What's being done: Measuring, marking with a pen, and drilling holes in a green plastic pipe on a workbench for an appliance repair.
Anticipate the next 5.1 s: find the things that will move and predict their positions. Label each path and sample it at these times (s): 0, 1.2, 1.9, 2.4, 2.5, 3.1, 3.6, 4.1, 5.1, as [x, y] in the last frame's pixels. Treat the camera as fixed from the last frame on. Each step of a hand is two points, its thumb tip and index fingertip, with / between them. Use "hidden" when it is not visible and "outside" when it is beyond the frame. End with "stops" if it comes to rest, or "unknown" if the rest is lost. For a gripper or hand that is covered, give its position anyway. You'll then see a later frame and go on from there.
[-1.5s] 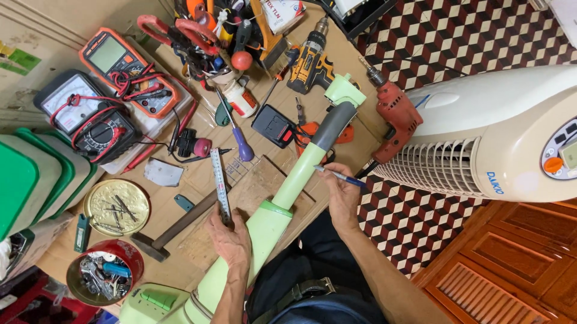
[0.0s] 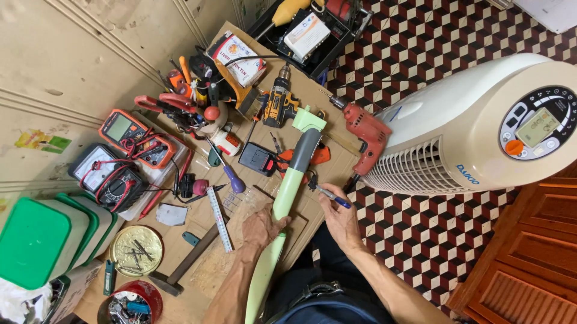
light green plastic pipe (fan stand) with base: [269, 255] [260, 262] stops
blue and grey marker pen: [334, 197] [303, 203] stops
right hand: [320, 196]/[319, 187] [290, 196]/[294, 194] stops

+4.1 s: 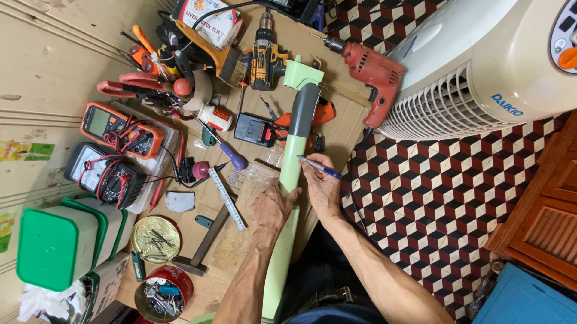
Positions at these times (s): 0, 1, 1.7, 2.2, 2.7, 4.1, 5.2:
light green plastic pipe (fan stand) with base: [284, 238] [284, 239] [284, 239] [285, 240] [284, 240] [267, 253] [280, 251]
blue and grey marker pen: [319, 167] [319, 167] [320, 166] [320, 166] [324, 168] [358, 109] [353, 107]
right hand: [305, 163]/[306, 159] [305, 164]/[307, 159] [305, 164]/[307, 158] [306, 164]/[307, 159] [310, 165]/[312, 159] [342, 119]/[339, 112] [337, 120]/[333, 115]

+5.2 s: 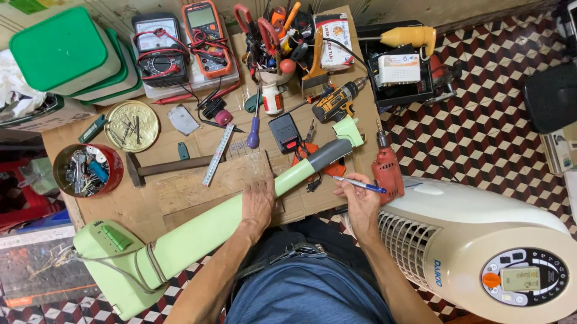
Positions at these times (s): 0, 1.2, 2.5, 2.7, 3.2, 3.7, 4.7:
light green plastic pipe (fan stand) with base: [216, 225] [187, 184] [219, 173] [221, 175] [225, 182] [224, 185] [228, 181]
blue and grey marker pen: [361, 184] [316, 226] [326, 204] [324, 197] [321, 188] [334, 183] [326, 180]
left hand: [267, 200]/[267, 173] [271, 180]/[261, 166] [286, 149]/[270, 171] [286, 154]/[271, 176] [290, 160]/[285, 164] [287, 165]/[280, 169] [287, 162]/[279, 167]
right hand: [344, 182]/[344, 177] [299, 224]/[302, 221] [314, 195]/[312, 188] [311, 189]/[311, 182] [311, 178]/[314, 173] [325, 172]/[329, 171] [318, 169]/[322, 168]

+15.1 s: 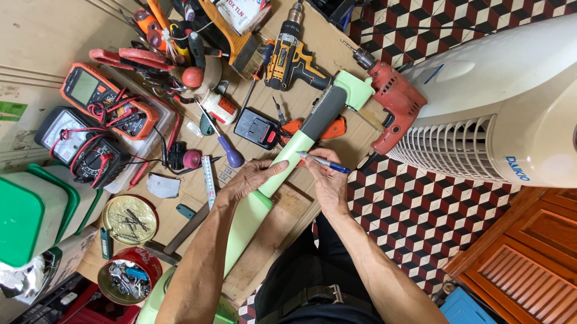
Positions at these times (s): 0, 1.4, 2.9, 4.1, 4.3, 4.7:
light green plastic pipe (fan stand) with base: [245, 221] outside outside [206, 246] [204, 244] [214, 243]
blue and grey marker pen: [325, 163] [231, 265] [224, 230] [166, 137] [150, 143] [102, 168]
left hand: [285, 165]/[283, 169] [146, 294]/[157, 272] [168, 264]/[183, 243] [178, 275]/[192, 256] [183, 271]/[195, 254] [188, 266]/[200, 251]
right hand: [308, 159]/[309, 154] [217, 276]/[206, 260] [206, 244]/[202, 234] [177, 139]/[183, 132] [162, 146]/[166, 136] [120, 172]/[125, 164]

